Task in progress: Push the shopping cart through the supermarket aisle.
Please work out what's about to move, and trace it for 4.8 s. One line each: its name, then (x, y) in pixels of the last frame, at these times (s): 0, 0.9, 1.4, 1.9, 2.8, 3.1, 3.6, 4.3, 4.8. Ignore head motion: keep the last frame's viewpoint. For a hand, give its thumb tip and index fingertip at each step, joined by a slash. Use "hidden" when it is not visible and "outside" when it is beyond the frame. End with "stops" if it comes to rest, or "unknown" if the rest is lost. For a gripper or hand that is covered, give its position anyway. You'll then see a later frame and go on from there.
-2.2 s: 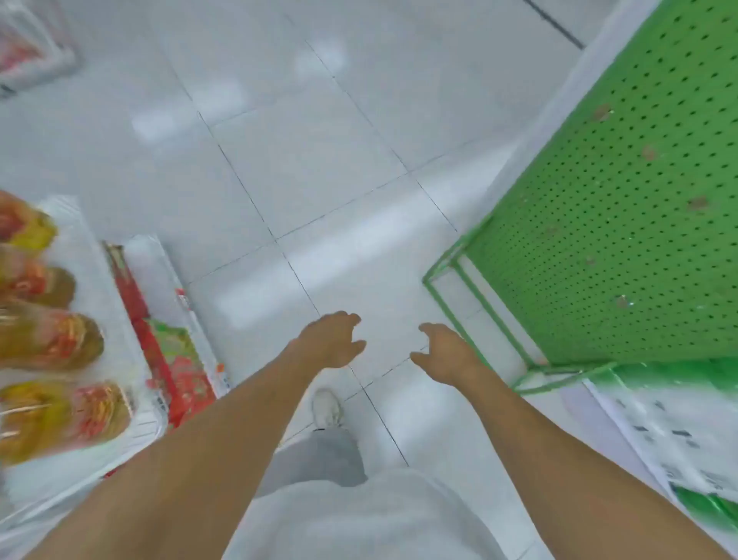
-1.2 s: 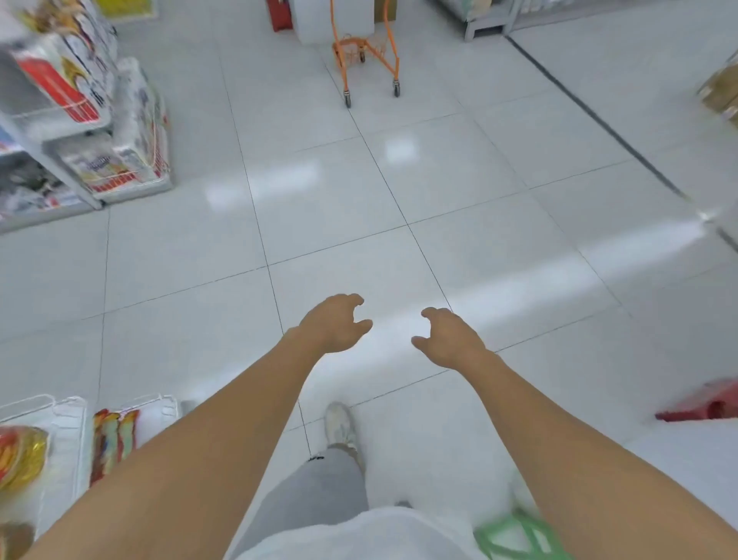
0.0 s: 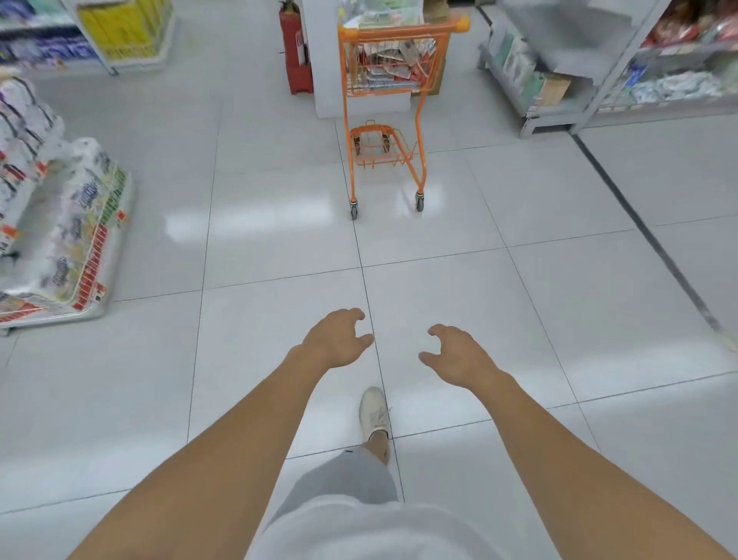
orange shopping cart: (390, 87) (390, 87) (390, 50) (384, 65) (305, 97) (275, 128) (246, 182) (264, 296) (242, 424)
left hand: (370, 335)/(360, 315) (424, 61)/(413, 59) (390, 35)/(382, 30) (372, 45)/(367, 46) (339, 89)/(341, 91) (324, 112)/(327, 114) (332, 137)/(336, 138) (348, 193)/(358, 192) (326, 287)/(336, 288)
right hand: (423, 353)/(433, 331) (451, 58)/(451, 49) (429, 32)/(428, 20) (413, 38)/(426, 40) (369, 62)/(375, 60) (345, 80)/(347, 78) (321, 96)/(315, 96) (306, 161)/(285, 162) (267, 258)/(240, 256)

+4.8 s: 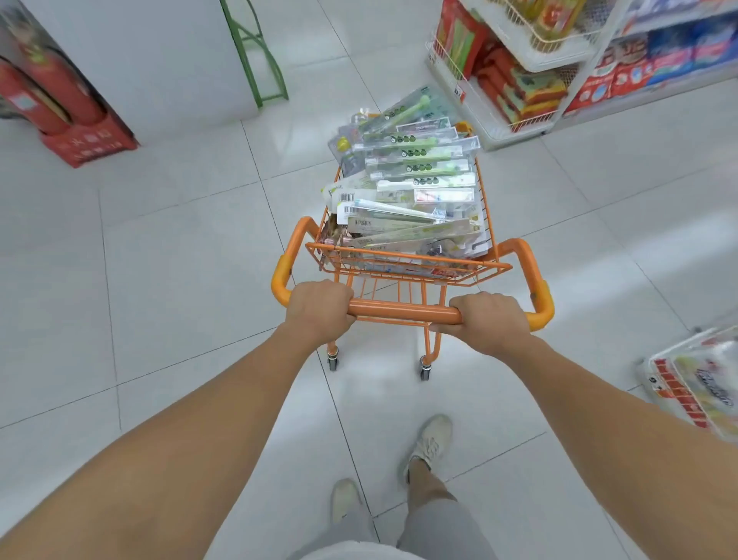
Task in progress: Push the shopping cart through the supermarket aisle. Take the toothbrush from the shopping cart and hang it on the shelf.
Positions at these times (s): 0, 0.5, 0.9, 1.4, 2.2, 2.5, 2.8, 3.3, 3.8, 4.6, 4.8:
orange shopping cart: (406, 231) (396, 134) (373, 68) (347, 28) outside stops
green toothbrush in clear pack: (398, 115) (398, 115) (398, 115) (398, 115) (398, 115) (398, 115) (398, 115) hidden hidden hidden outside
left hand: (352, 307)/(342, 312) (359, 171)/(354, 175) (348, 85)/(341, 89) (339, 20)/(332, 22) outside outside outside outside outside outside outside
right hand: (430, 323)/(464, 323) (427, 172)/(450, 173) (403, 79)/(422, 84) (386, 12)/(402, 14) outside outside outside outside outside outside outside

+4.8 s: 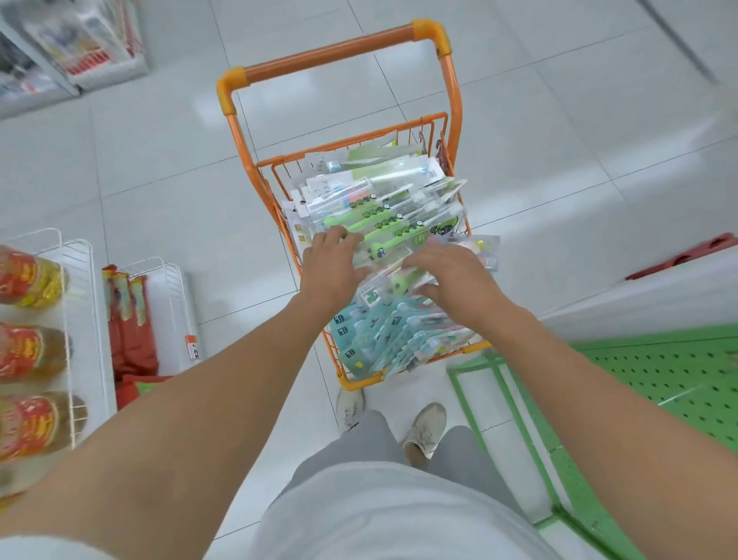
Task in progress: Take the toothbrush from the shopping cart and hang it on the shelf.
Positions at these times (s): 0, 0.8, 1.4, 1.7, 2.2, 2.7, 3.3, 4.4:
green toothbrush in clear pack: (415, 272) (434, 254) (496, 436) (551, 540) outside outside outside outside
green toothbrush in clear pack: (398, 240) (342, 216) (467, 422) (534, 544) outside outside outside outside
left hand: (365, 263)/(359, 235) (345, 171)/(327, 149) (549, 419)/(537, 395) (599, 548)/(595, 524) outside outside outside outside
right hand: (416, 288)/(403, 262) (437, 223)/(440, 203) (535, 424)/(559, 410) outside/(622, 554) outside outside outside outside

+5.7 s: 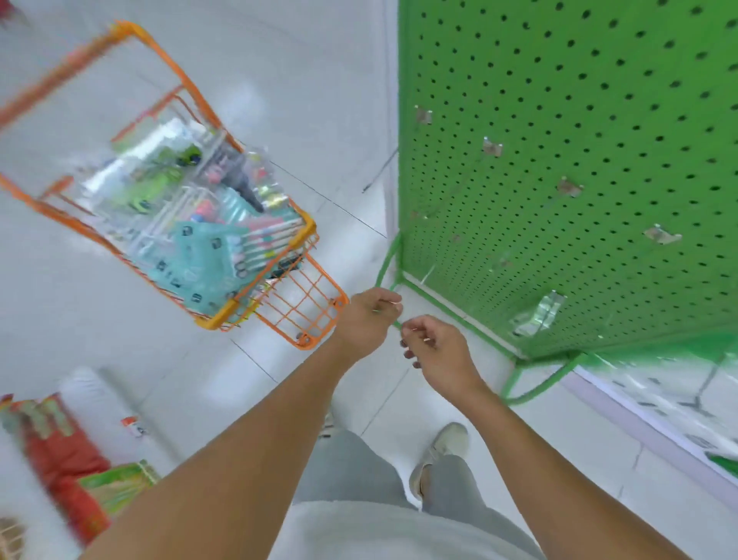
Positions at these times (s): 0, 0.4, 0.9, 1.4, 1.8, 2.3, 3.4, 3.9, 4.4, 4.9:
green toothbrush in clear pack: hidden (155, 182) (155, 182) (131, 179) (39, 186) (55, 231) (427, 353) (474, 394) (473, 403) (483, 405)
green toothbrush in clear pack: hidden (154, 182) (154, 182) (154, 182) (139, 183) (135, 183) (482, 384) (498, 395) (502, 393) (544, 334)
left hand: (396, 310)/(399, 305) (135, 238)/(134, 238) (128, 199)/(103, 191) (122, 189)/(83, 183) (31, 169)/(52, 184) (54, 212)/(62, 217) (459, 328)/(444, 349) (489, 375)/(486, 374) (483, 380)/(490, 363) (499, 380)/(494, 357)
right hand: (407, 332)/(402, 333) (216, 251)/(210, 246) (183, 158)/(164, 126) (170, 175)/(157, 161) (123, 170)/(122, 161) (128, 182)/(120, 168) (506, 367)/(512, 359) (517, 375)/(522, 371) (518, 367)/(521, 363) (551, 368)/(548, 359)

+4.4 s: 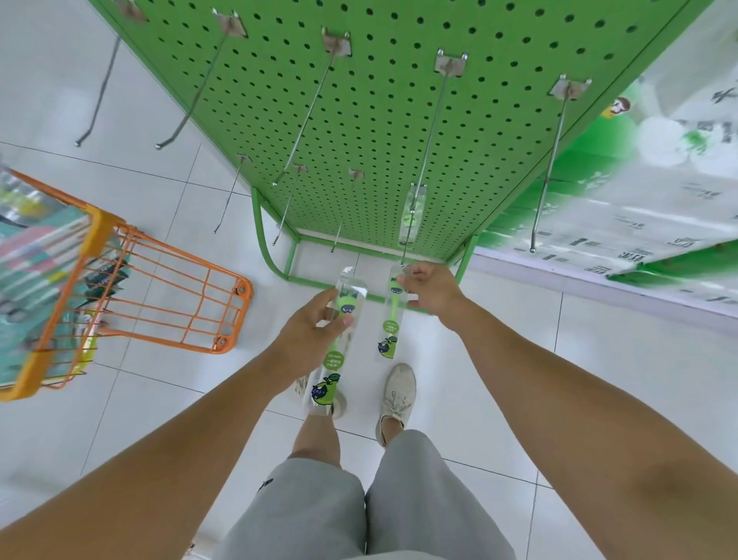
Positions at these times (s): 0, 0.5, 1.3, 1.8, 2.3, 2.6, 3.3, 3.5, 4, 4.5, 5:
green toothbrush in clear pack: (336, 344) (354, 339) (392, 307) (398, 286) (397, 239) (397, 239) hidden hidden hidden hidden hidden
green toothbrush in clear pack: (393, 312) (407, 234) (407, 234) hidden hidden hidden hidden hidden hidden hidden hidden
left hand: (349, 312)/(350, 291) (368, 304)/(362, 281) (353, 325)/(347, 310) (355, 309)/(350, 299) (330, 306)/(327, 298) (152, 288)/(158, 292) outside outside outside outside outside
right hand: (397, 279)/(401, 273) (422, 266)/(416, 258) (396, 296)/(398, 281) (401, 269)/(407, 261) (414, 299)/(428, 298) (226, 337)/(243, 338) outside outside outside outside outside

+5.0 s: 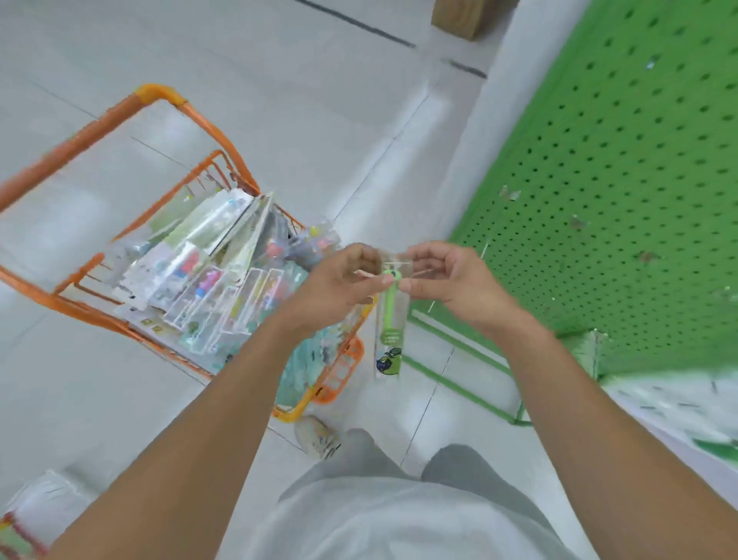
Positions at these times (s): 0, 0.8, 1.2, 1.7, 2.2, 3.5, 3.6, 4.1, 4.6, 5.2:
green toothbrush in clear pack: (391, 318) (639, 482) (585, 446) (579, 436) (593, 383) hidden hidden hidden hidden hidden
bunch of teal toothbrush packs: (306, 364) (306, 364) (306, 364) (306, 364) (306, 364) (306, 364) (306, 364) (307, 337) (303, 347) (306, 338)
left hand: (390, 280)/(385, 270) (643, 455)/(637, 438) (586, 420)/(583, 407) (587, 406)/(580, 393) (566, 403)/(555, 385) (173, 308)/(144, 300) (184, 308)/(156, 301) (275, 327)/(263, 299) (270, 342)/(267, 316) (296, 357)/(292, 345)
right hand: (403, 291)/(404, 264) (659, 445)/(654, 447) (601, 410)/(597, 412) (599, 402)/(596, 403) (610, 425)/(608, 423) (237, 278)/(237, 251) (239, 282)/(238, 256) (326, 324)/(301, 305) (320, 333)/(302, 320) (320, 331)/(309, 329)

